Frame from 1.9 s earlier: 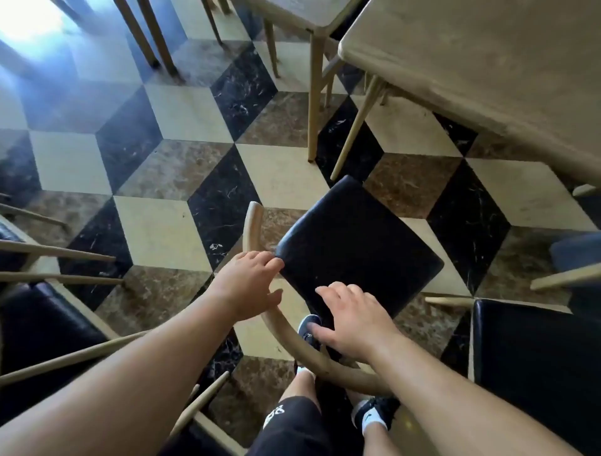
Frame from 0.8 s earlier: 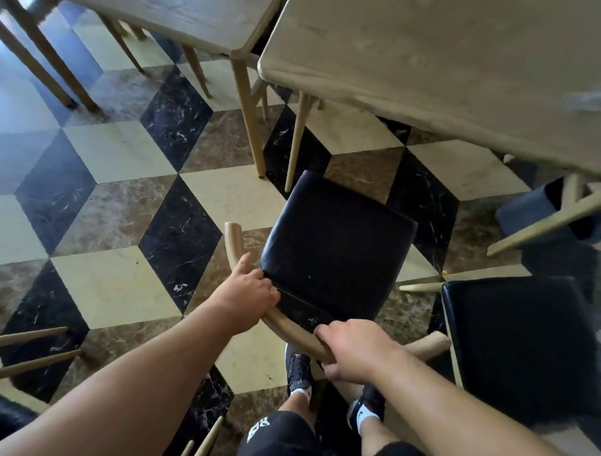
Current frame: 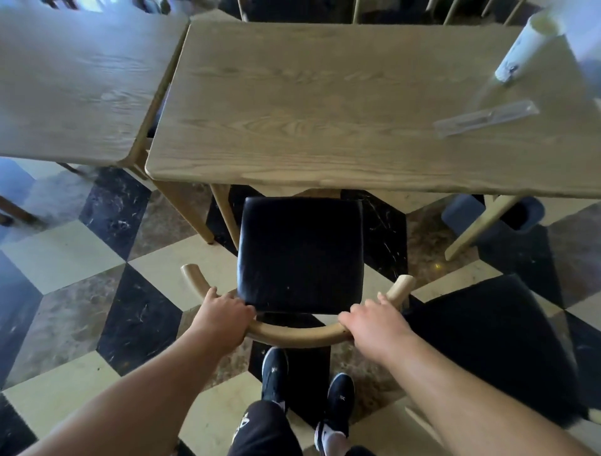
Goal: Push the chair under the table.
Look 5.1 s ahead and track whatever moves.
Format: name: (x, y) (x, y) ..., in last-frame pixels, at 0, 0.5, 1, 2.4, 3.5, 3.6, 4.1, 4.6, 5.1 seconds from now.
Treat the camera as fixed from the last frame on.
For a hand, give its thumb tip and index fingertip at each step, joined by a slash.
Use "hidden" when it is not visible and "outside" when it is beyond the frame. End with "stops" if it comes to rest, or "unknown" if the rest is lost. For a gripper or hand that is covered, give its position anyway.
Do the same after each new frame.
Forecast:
wooden chair with black seat: (300, 269) (295, 237) (306, 224) (316, 227) (316, 227) (316, 227) (302, 227) stops
wooden chair with black seat: (498, 348) (498, 348) (498, 348) (502, 365) (449, 254) (456, 248) (467, 234) (463, 222) (481, 212)
left hand: (240, 326)/(247, 318) (245, 254)/(249, 250) (303, 267)/(303, 234) outside (444, 301)/(441, 288) (458, 287)/(453, 275) (389, 247)/(395, 210) (360, 239)/(352, 228) (374, 243)/(360, 227)
right hand: (364, 325)/(349, 320) (350, 266)/(343, 264) (370, 264)/(383, 239) outside (519, 320)/(527, 310) (534, 304)/(538, 294) (483, 278)/(490, 256) (440, 244)/(446, 234) (452, 244)/(457, 222)

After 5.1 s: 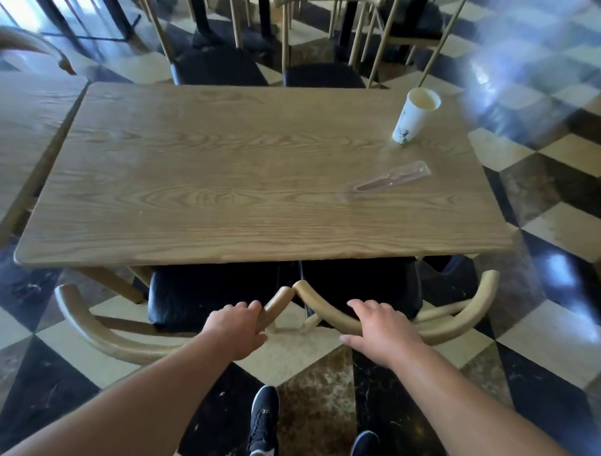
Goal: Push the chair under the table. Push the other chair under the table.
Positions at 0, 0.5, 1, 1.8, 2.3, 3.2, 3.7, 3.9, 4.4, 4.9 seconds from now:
wooden chair with black seat: (371, 290) (415, 117) stops
left hand: (267, 330)/(257, 309) outside/(587, 149) outside outside outside outside outside outside outside outside
right hand: (341, 330)/(350, 300) outside unknown

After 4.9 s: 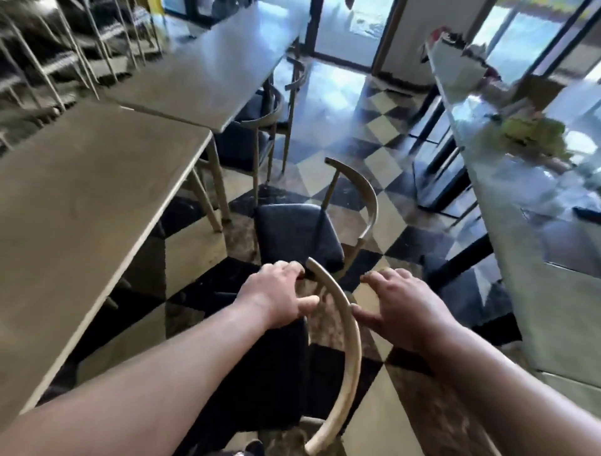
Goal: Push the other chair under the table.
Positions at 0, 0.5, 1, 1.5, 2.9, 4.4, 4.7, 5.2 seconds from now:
wooden chair with black seat: (268, 371) (268, 371) (268, 371) (278, 355) (163, 343) (106, 358) stops
left hand: (319, 296)/(302, 269) (229, 297)/(193, 295) (307, 363)/(279, 372) (356, 388)/(339, 385) (170, 385)/(160, 379) (267, 261)/(252, 256) (332, 216)/(317, 214) (381, 206)/(367, 209)
right hand: (344, 305)/(358, 274) (257, 267)/(246, 246) (311, 335)/(291, 324) (364, 328)/(344, 319) (210, 304)/(199, 298) (301, 255)/(289, 245) (350, 208)/(340, 200) (372, 196)/(361, 195)

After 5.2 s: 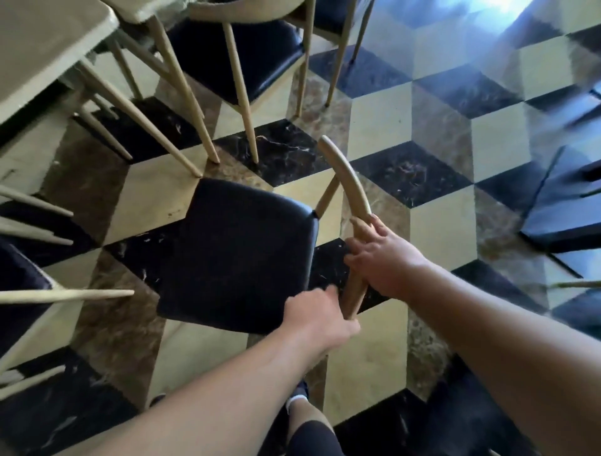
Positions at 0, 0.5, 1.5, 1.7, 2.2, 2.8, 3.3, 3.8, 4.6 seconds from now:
wooden chair with black seat: (19, 291) (19, 291) (19, 291) (19, 291) (19, 291) outside (7, 336) (17, 346) (16, 345)
wooden chair with black seat: (258, 259) (205, 243) (111, 180) (114, 184) (116, 183) (93, 177) (89, 178) (85, 187) (77, 189)
left hand: (359, 316)/(332, 300) (226, 310)/(217, 296) (39, 206)/(34, 202) (31, 205)/(37, 202) (32, 207)/(38, 206) outside outside outside outside
right hand: (363, 274)/(345, 257) (258, 266)/(249, 256) (88, 172)/(87, 161) (81, 167)/(82, 161) (74, 173)/(83, 164) (6, 233)/outside outside outside outside

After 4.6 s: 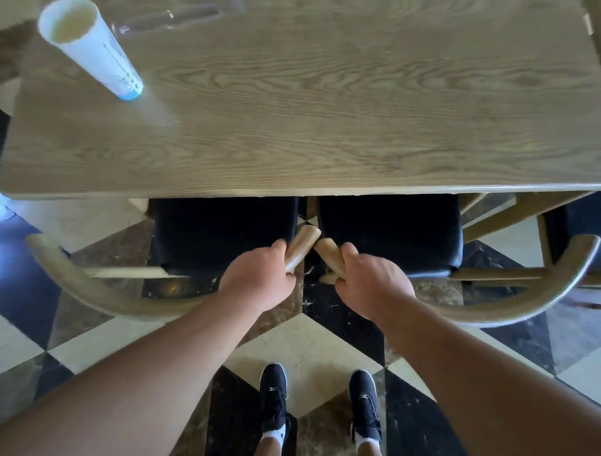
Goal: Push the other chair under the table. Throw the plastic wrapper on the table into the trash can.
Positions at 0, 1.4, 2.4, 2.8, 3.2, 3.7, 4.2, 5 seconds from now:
wooden chair with black seat: (216, 244) (115, 200) stops
wooden chair with black seat: (396, 244) hidden hidden hidden hidden (90, 15) (90, 15) hidden

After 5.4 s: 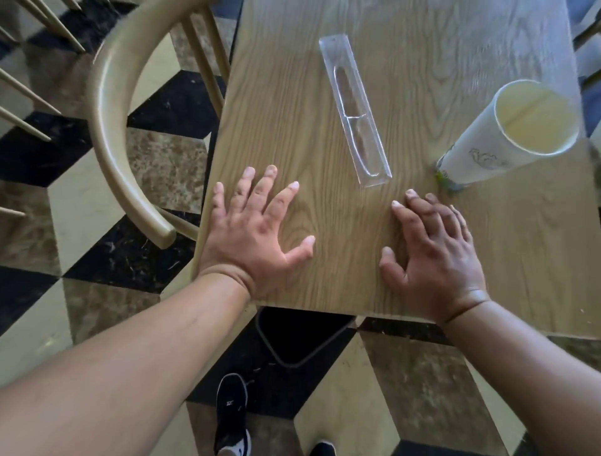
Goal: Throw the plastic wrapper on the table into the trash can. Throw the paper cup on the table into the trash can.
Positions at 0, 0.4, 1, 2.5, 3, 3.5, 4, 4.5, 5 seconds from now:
clear plastic wrapper: (355, 111) (333, 93) (336, 228) hidden hidden hidden hidden hidden hidden
white paper cup: (510, 136) (510, 136) (510, 136) (510, 136) (510, 136) (481, 128) (357, 185) (350, 309) (284, 382)
right hand: (383, 248)/(398, 208) (330, 132)/(351, 118) (333, 323)/(321, 295) (300, 337)/(304, 308) (421, 203)/(453, 192) (423, 159)/(474, 150) (324, 223)/(366, 183) (326, 328)/(349, 288) (303, 392)/(306, 337)

